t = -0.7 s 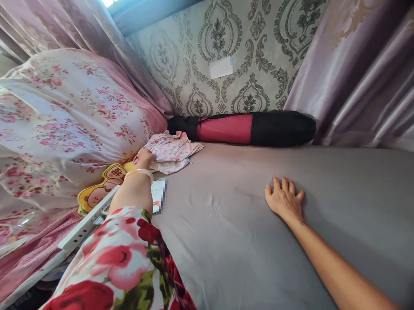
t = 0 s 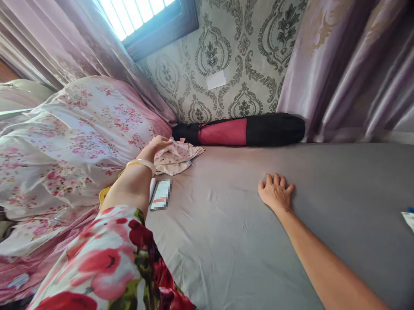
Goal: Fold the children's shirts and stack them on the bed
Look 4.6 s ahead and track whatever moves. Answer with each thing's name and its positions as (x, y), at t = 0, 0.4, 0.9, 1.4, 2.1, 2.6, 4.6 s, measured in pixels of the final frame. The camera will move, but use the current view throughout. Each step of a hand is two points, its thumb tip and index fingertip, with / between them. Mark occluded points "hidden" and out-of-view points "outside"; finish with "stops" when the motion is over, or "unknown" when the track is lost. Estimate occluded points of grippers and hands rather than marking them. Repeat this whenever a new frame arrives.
pink and white patterned children's shirt: (176, 152) (204, 142) (247, 138) (290, 141) (291, 165) (289, 204) (263, 135)
left hand: (173, 144)/(169, 146) (190, 107)/(190, 111) (244, 84)/(243, 82) (299, 86)/(317, 62) (253, 120)/(250, 124) (246, 160)/(240, 167) (229, 104)/(226, 102)
right hand: (263, 182)/(268, 177) (270, 183)/(271, 178) (286, 167)/(280, 163) (290, 157)/(286, 150) (343, 158)/(322, 152) (310, 168)/(307, 166) (323, 84)/(321, 91)

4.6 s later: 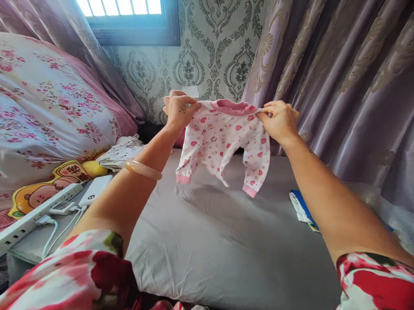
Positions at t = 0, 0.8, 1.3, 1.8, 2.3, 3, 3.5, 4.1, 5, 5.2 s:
pink and white patterned children's shirt: (223, 138) (226, 159) (225, 155) (224, 151) (225, 136) (219, 176) (213, 195) (214, 195) stops
left hand: (203, 111)/(200, 109) (208, 120)/(207, 121) (209, 123)/(206, 123) (204, 112)/(201, 115) (200, 110)/(199, 112) (183, 115)/(187, 115) (197, 157)/(198, 159) (198, 161)/(200, 162) (205, 161)/(203, 161) (208, 160)/(206, 158)
right hand: (254, 113)/(254, 117) (248, 122)/(250, 125) (245, 125)/(247, 129) (250, 115)/(249, 122) (252, 114)/(249, 117) (254, 119)/(252, 121) (234, 160)/(233, 161) (231, 163)/(231, 166) (222, 161)/(224, 161) (235, 161)/(236, 162)

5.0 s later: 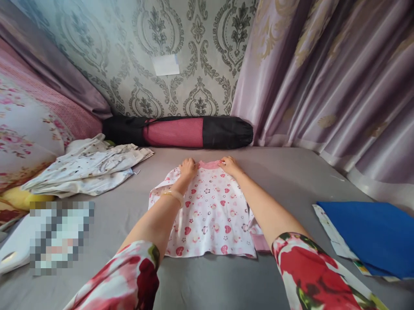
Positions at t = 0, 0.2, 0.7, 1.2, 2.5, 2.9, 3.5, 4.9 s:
pink and white patterned children's shirt: (208, 207) (209, 205) (213, 207) (217, 207) (217, 207) (217, 207) (217, 207) (216, 197)
left hand: (197, 164)/(195, 164) (200, 164)/(198, 160) (230, 172)/(234, 171) (236, 175)/(237, 170) (242, 181)/(239, 170) (242, 181)/(238, 170) (242, 181)/(237, 170) (162, 215)/(153, 218)
right hand: (219, 162)/(221, 161) (236, 162)/(237, 162) (261, 221)/(269, 222) (279, 192)/(281, 191) (301, 172)/(302, 171) unknown

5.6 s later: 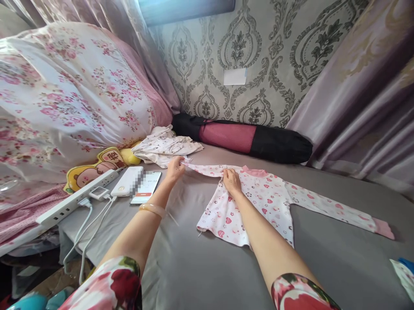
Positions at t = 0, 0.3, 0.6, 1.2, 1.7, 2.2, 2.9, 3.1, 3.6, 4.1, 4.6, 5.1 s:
pink and white patterned children's shirt: (252, 203) (252, 203) (253, 204) (248, 203) (244, 206) (244, 206) (244, 206) (244, 206) (244, 206) (249, 207) (247, 207) (246, 204)
left hand: (182, 165)/(186, 160) (186, 152)/(184, 148) (183, 152)/(184, 144) (196, 164)/(198, 161) (218, 178)/(221, 171) (221, 178)/(223, 172) (221, 178)/(223, 172) (221, 178)/(222, 172) (215, 174)/(213, 171) (207, 211)/(198, 214) (204, 215)/(193, 219) (216, 198)/(215, 199)
right hand: (226, 170)/(222, 171) (225, 170)/(223, 169) (218, 171)/(222, 168) (221, 165)/(222, 164) (225, 169)/(224, 164) (232, 169)/(230, 165) (252, 171)/(255, 167) (266, 183)/(271, 177) (288, 204)/(284, 204) (288, 255)/(300, 280) (291, 263)/(310, 280) (277, 228)/(273, 234)

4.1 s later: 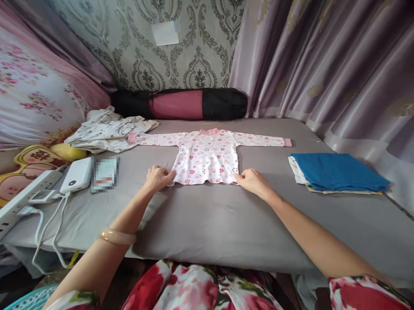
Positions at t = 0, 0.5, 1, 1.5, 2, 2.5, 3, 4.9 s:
left hand: (174, 171)/(169, 177) (171, 174)/(163, 181) (178, 158)/(179, 160) (181, 151)/(179, 150) (185, 154)/(185, 150) (208, 180)/(210, 171) (206, 153)/(206, 148) (205, 138)/(200, 134)
right hand: (236, 175)/(243, 185) (238, 179)/(248, 183) (226, 162)/(226, 167) (213, 153)/(214, 149) (214, 157)/(215, 149) (211, 179)/(208, 167) (211, 156)/(209, 149) unknown

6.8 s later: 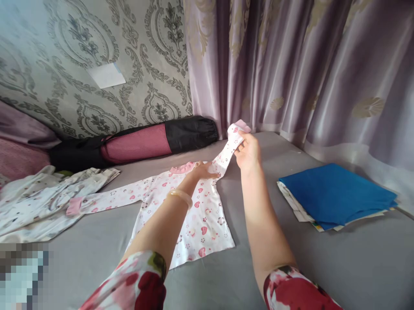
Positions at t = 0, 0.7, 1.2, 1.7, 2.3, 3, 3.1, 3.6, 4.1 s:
left hand: (220, 176)/(211, 162) (170, 174)/(170, 175) (157, 174)/(163, 174) (165, 179)/(165, 171) (159, 183)/(160, 177) (160, 185)/(163, 179) (160, 184)/(163, 180) (160, 185)/(164, 180) (168, 182)/(169, 174)
right hand: (241, 134)/(239, 131) (206, 147)/(205, 142) (179, 192)/(167, 189) (212, 157)/(209, 154) (197, 173)/(197, 165) (197, 174)/(199, 167) (199, 173)/(200, 166) (202, 172)/(208, 163) (179, 178)/(179, 168)

